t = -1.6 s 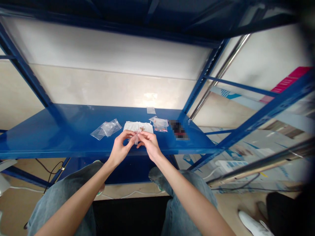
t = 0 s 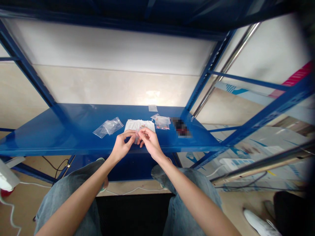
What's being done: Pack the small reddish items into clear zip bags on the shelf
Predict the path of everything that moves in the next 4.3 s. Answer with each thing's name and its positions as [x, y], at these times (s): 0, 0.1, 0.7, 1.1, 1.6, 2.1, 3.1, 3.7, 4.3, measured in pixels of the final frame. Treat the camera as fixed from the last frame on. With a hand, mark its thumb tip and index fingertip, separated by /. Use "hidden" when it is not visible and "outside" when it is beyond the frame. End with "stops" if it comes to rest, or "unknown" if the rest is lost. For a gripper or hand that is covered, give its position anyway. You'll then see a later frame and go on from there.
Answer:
small clear zip bag: [137, 136] [137, 136] [137, 138] [137, 137] [136, 137] [136, 137] [132, 131] [133, 130] [148, 117]
left hand: [137, 135]/[139, 140] [137, 135]/[139, 140] [137, 136]/[139, 139] [138, 136]/[139, 140] [136, 136]/[136, 139] [136, 138]/[136, 139] [124, 126]/[123, 129] [124, 126]/[124, 128] [129, 129]/[131, 130]
right hand: [138, 132]/[139, 134] [138, 132]/[139, 134] [138, 133]/[139, 135] [136, 135]/[139, 136] [135, 136]/[136, 139] [138, 137]/[137, 140] [141, 130]/[142, 125] [141, 132]/[141, 130] [155, 118]/[154, 117]

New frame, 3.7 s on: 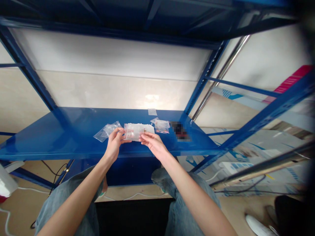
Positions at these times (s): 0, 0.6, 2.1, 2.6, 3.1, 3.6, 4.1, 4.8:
small clear zip bag: [133, 134] [148, 121] [136, 125] [137, 123] [137, 123] [139, 122] [147, 120] [131, 132]
left hand: [125, 130]/[125, 132] [129, 133]/[132, 134] [140, 143]/[140, 133] stops
right hand: [141, 136]/[141, 134] [154, 122]/[154, 121] [141, 123]/[137, 116] [142, 122]/[140, 120] [140, 121]/[138, 123] [141, 120]/[140, 121] [153, 118]/[151, 118] [135, 136]/[136, 125]

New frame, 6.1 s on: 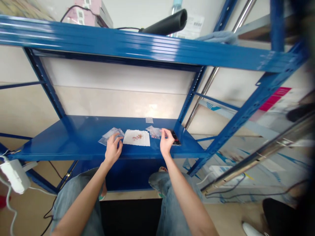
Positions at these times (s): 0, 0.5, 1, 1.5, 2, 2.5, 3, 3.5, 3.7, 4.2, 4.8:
small clear zip bag: [157, 132] [146, 151] [154, 144] [160, 144] [154, 137] [149, 139] [145, 142] [141, 144] [141, 147] [135, 175] [151, 195]
left hand: [120, 141]/[124, 138] [145, 193]/[143, 195] [146, 195]/[142, 203] [155, 191]/[152, 198] [161, 189]/[157, 194] unknown
right hand: [163, 131]/[161, 130] [151, 143]/[149, 139] [158, 138]/[156, 137] [164, 141]/[162, 139] [161, 135]/[159, 134] [152, 134]/[151, 134] [148, 135]/[148, 134] [143, 141]/[142, 138] [143, 140]/[143, 137] [139, 158]/[138, 157] [153, 156]/[151, 154]

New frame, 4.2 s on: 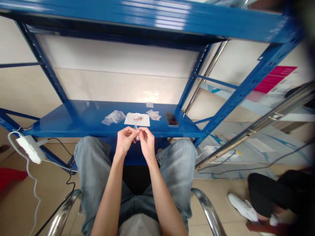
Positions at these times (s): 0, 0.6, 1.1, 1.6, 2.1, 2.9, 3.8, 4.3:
small clear zip bag: [137, 132] [148, 130] [138, 137] [133, 137] [136, 136] [137, 138] [143, 141] [143, 140]
left hand: [139, 130]/[137, 134] [146, 130]/[147, 132] [139, 136]/[139, 136] [137, 138]/[137, 141] [138, 138]/[138, 142] [140, 139]/[139, 143] [141, 145]/[140, 148] [138, 143]/[138, 147]
right hand: [141, 131]/[139, 130] [152, 126]/[151, 126] [141, 134]/[139, 137] [138, 139]/[136, 139] [138, 139]/[137, 137] [140, 139]/[139, 140] [145, 143]/[146, 145] [145, 141]/[148, 132]

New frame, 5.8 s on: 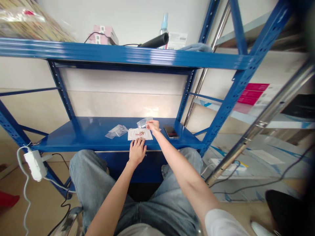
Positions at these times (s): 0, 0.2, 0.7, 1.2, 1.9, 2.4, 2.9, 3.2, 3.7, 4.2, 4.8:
small clear zip bag: [144, 123] [140, 124] [137, 125] [138, 124] [141, 122] [134, 125] [123, 130] stops
small clear zip bag: hidden hidden hidden hidden hidden hidden [154, 129] [152, 120] [139, 145] [133, 150] [143, 148]
left hand: [146, 145]/[146, 139] [146, 146]/[146, 138] [140, 137]/[140, 129] [138, 135]/[133, 124] [138, 131]/[131, 123] [134, 124]/[130, 121] [123, 129]/[125, 124] [128, 120]/[129, 118] [140, 143]/[138, 140] [128, 146]/[125, 145] [136, 147]/[137, 146]
right hand: [145, 122]/[147, 122] [142, 121]/[144, 122] [138, 125]/[137, 124] [139, 124]/[138, 122] [143, 119]/[144, 121] [141, 127]/[143, 125] [154, 131]/[154, 130] [154, 121]/[153, 121] [140, 143]/[141, 149] [137, 149]/[134, 151] [147, 145]/[146, 148]

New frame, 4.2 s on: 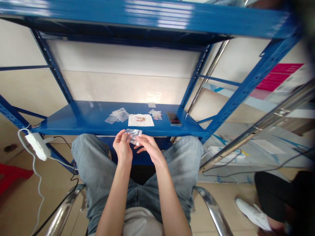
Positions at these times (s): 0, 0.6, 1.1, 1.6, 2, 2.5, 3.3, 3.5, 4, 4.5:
small clear zip bag: [133, 136] [144, 134] [149, 131] [147, 133] [149, 133] [147, 134] [143, 140] [140, 133] [143, 136] [142, 136]
left hand: [128, 132]/[125, 131] [136, 133]/[137, 132] [150, 134]/[151, 131] [149, 136]/[151, 136] [151, 136]/[150, 135] [147, 136]/[148, 139] [143, 142]/[143, 145] [145, 139]/[144, 143] [144, 139]/[144, 144] [139, 137]/[137, 142]
right hand: [138, 135]/[134, 137] [148, 132]/[147, 134] [148, 131]/[146, 132] [146, 132]/[146, 135] [149, 132]/[148, 135] [146, 133]/[147, 137] [144, 139]/[145, 143] [144, 137]/[144, 141] [144, 136]/[144, 140] [145, 137]/[147, 139]

